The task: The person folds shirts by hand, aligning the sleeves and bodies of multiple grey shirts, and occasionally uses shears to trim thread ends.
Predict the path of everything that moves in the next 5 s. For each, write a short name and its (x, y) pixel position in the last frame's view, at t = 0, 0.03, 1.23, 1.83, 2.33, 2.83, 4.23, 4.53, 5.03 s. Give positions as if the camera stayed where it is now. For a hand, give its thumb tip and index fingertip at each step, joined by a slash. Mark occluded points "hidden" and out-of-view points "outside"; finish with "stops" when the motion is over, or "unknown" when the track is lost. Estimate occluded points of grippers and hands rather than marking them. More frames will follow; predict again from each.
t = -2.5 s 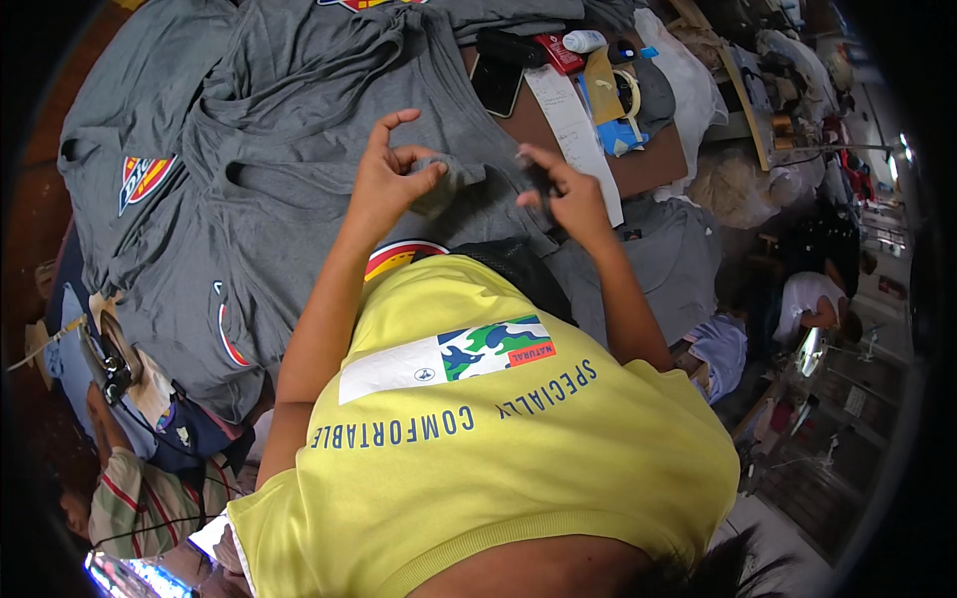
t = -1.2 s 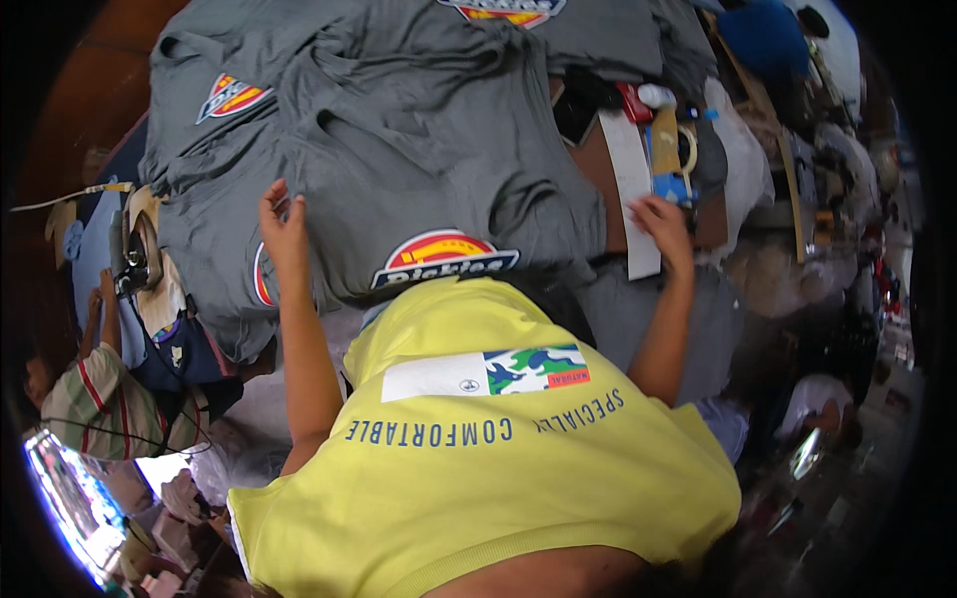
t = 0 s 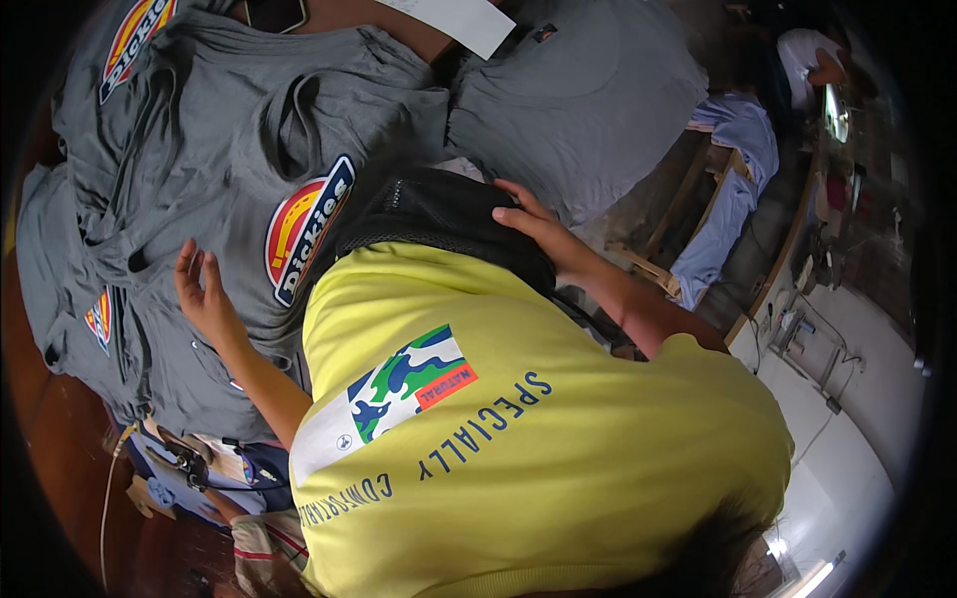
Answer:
grey sleeveless Dickies shirt: (277, 202) (277, 202) (286, 194) (266, 205) (293, 274) (284, 177) (247, 214) (262, 206) (266, 197)
left hand: (208, 254)/(193, 243) (209, 252)/(193, 241) (154, 278)/(152, 292) (154, 357)/(162, 341) (205, 499)/(180, 452) (123, 283)/(134, 262) (246, 320)/(204, 222) (239, 337)/(226, 288) (113, 293)/(125, 292)
right hand: (500, 226)/(491, 186) (501, 219)/(492, 188) (223, 58)/(224, 70) outside/(231, 8) outside outside/(235, 26) (228, 293)/(199, 248) (265, 134)/(261, 173) (198, 8)/(186, 45)

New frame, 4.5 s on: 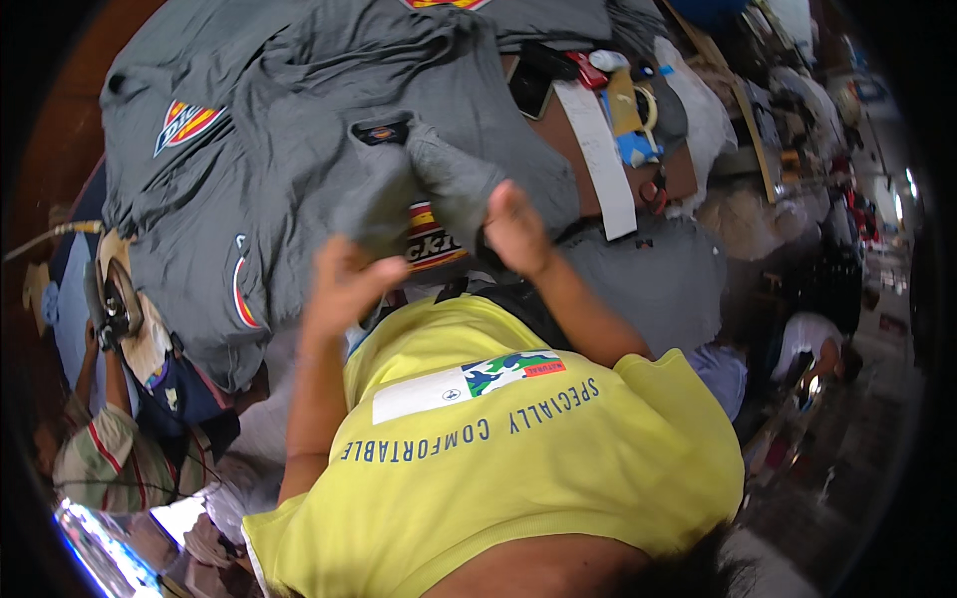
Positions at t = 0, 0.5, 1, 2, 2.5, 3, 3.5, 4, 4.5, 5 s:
grey sleeveless Dickies shirt: (419, 209) (395, 200) (427, 210) (428, 187) (405, 199) (405, 192) (389, 201) (354, 208) (398, 205) (388, 206)
left hand: (374, 280)/(371, 237) (225, 124)/(227, 136) (448, 62)/(456, 82) (299, 28)/(343, 34) (234, 156)/(277, 125) (292, 72)/(346, 59) (306, 270)/(292, 268) (313, 334)/(297, 336) (359, 348)/(357, 344) (291, 327)/(281, 323)
right hand: (527, 187)/(479, 198) (507, 40)/(468, 48) (466, 87)/(455, 94) (564, 207)/(574, 200) (554, 231)/(561, 229) (558, 209)/(578, 198) (428, 136)/(431, 119) (304, 33)/(286, 60) (474, 43)/(447, 55) (415, 104)/(408, 97)

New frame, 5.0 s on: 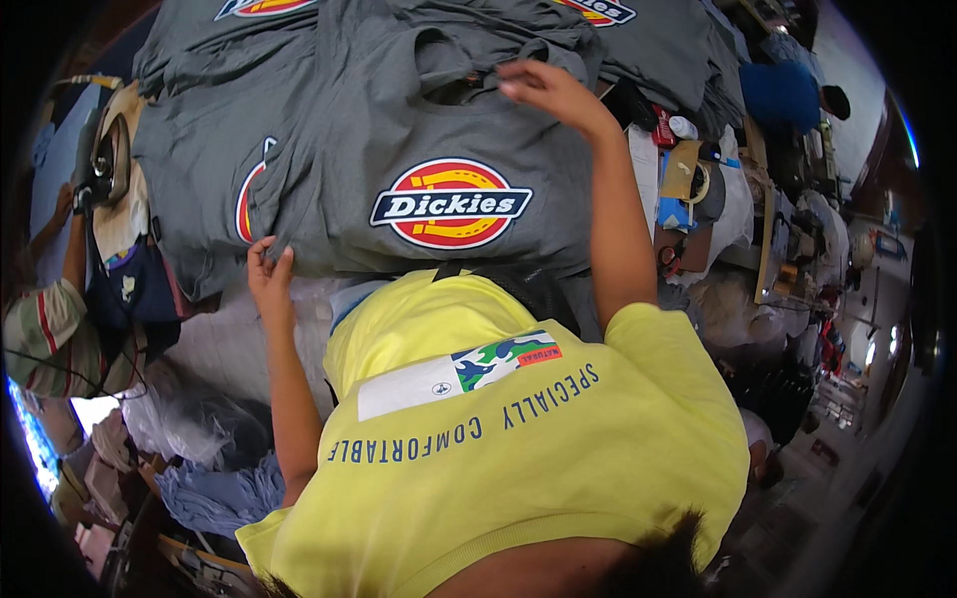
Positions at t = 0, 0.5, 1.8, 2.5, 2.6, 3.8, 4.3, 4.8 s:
grey sleeveless Dickies shirt: (446, 172) (458, 170) (461, 100) (455, 140) (449, 136) (449, 194) (440, 130) (449, 86)
left hand: (290, 254)/(281, 246) (267, 224)/(266, 219) (265, 123)/(274, 97) (329, 310)/(335, 297) (355, 316)/(354, 310) (103, 143)/(140, 107) (243, 178)/(234, 119) unknown
right hand: (517, 89)/(509, 77) (597, 243)/(607, 236) (614, 135)/(610, 118) (563, 284)/(565, 244) (552, 289)/(552, 257) (701, 145)/(659, 138) (631, 209)/(617, 195) (793, 186)/(800, 130)

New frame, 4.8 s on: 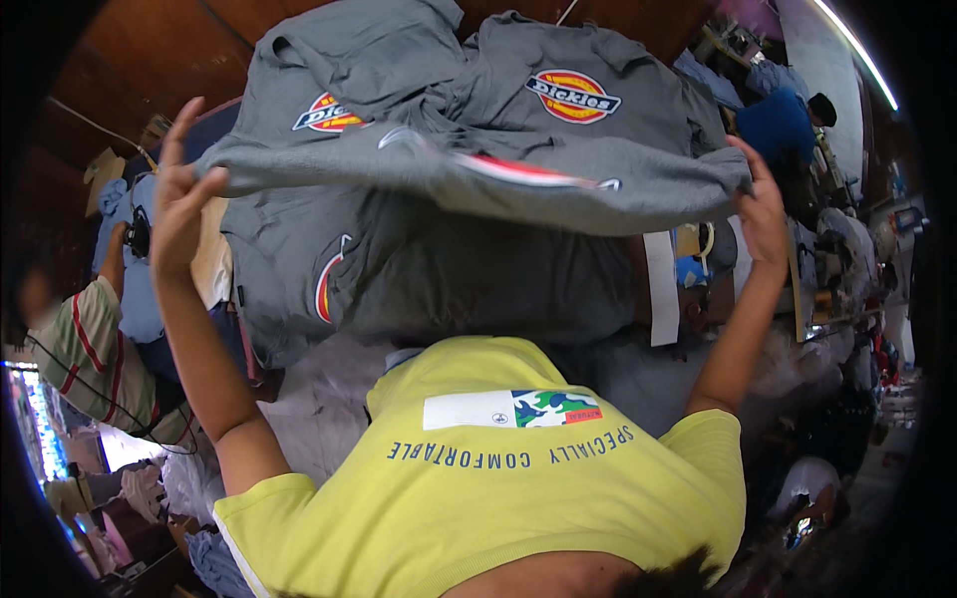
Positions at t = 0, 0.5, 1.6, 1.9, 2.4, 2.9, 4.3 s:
grey sleeveless Dickies shirt: (478, 176) (395, 209) (387, 87) stops
grey sleeveless Dickies shirt: (478, 277) (478, 277) (478, 277) (522, 228) (552, 245) (621, 220) (499, 215)
left hand: (211, 166)/(194, 116) (145, 142)/(137, 117) (370, 284)/(360, 273) (359, 286)/(349, 277) (313, 292)/(304, 301) (177, 292)/(178, 287) (309, 290)/(302, 290)
right hand: (742, 186)/(740, 140) (621, 69)/(607, 40) (607, 269)/(616, 259) (608, 296)/(624, 283) (655, 293)/(659, 294) (771, 274)/(766, 266) (615, 306)/(621, 288)

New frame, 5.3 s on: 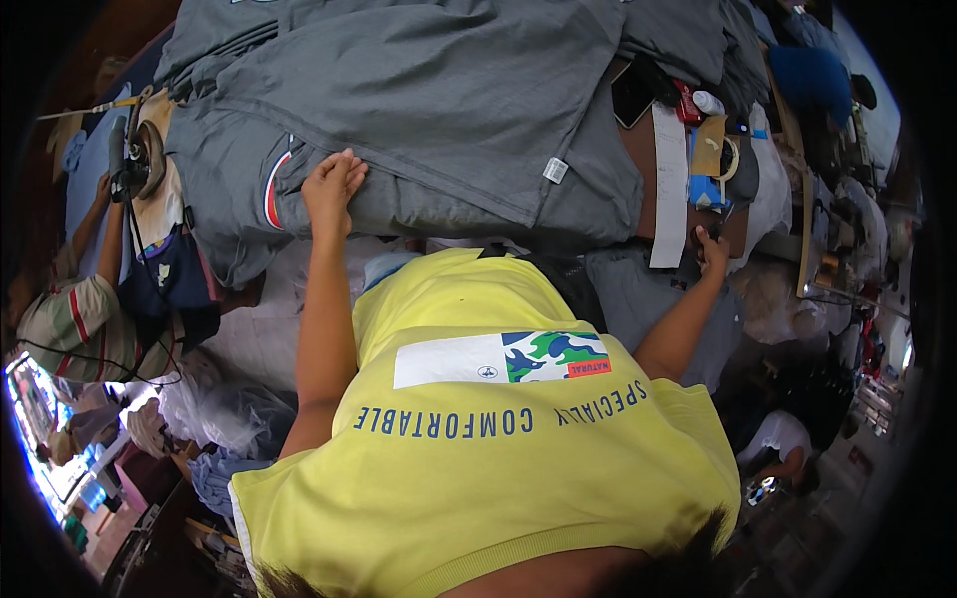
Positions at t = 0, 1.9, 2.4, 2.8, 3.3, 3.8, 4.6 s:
grey sleeveless Dickies shirt: (441, 90) (428, 70) (417, 63) (412, 61) (405, 57) (398, 56) (391, 55)
black-handled shears: (709, 247) (442, 162) (423, 149) (417, 142) (420, 140) (416, 138) (388, 131)
left hand: (347, 154)/(349, 156) (369, 150)/(367, 138) (361, 145)/(359, 132) (354, 140)/(350, 125) (342, 133)/(338, 119) (333, 130)/(331, 117) (328, 133)/(324, 119)
right hand: (694, 225)/(710, 235) (461, 183)/(446, 153) (433, 180)/(428, 135) (425, 174)/(426, 126) (419, 175)/(425, 127) (422, 170)/(422, 133) (382, 166)/(389, 117)

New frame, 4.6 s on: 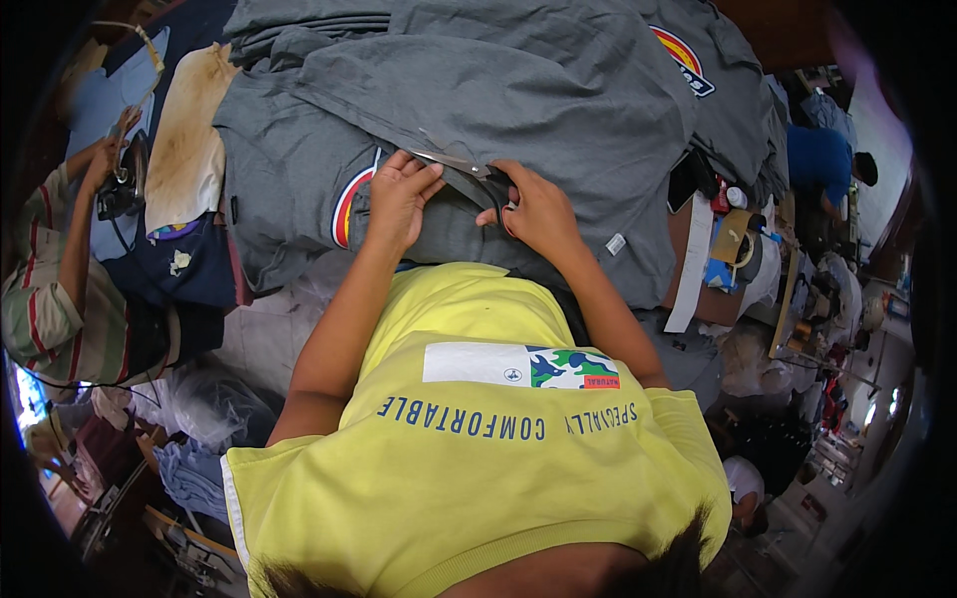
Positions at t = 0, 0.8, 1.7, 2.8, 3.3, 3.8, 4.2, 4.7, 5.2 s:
grey sleeveless Dickies shirt: (516, 105) (511, 100) (507, 101) (548, 121) (554, 144) (547, 135) (548, 134) (530, 125) (530, 125)
black-handled shears: (478, 172) (463, 160) (485, 170) (707, 258) (674, 244) (650, 221) (692, 244) (708, 281) (685, 270)
left hand: (436, 164)/(431, 146) (419, 154)/(416, 135) (419, 156)/(415, 136) (390, 155)/(378, 143) (498, 221)/(511, 203) (476, 225)/(478, 192) unknown
right hand: (483, 214)/(500, 167) (465, 211)/(486, 161) (478, 220)/(503, 177) (689, 265)/(704, 258) (659, 247)/(679, 236) (636, 239)/(652, 228) (669, 253)/(684, 240) (691, 294)/(704, 283) (686, 278)/(691, 273)

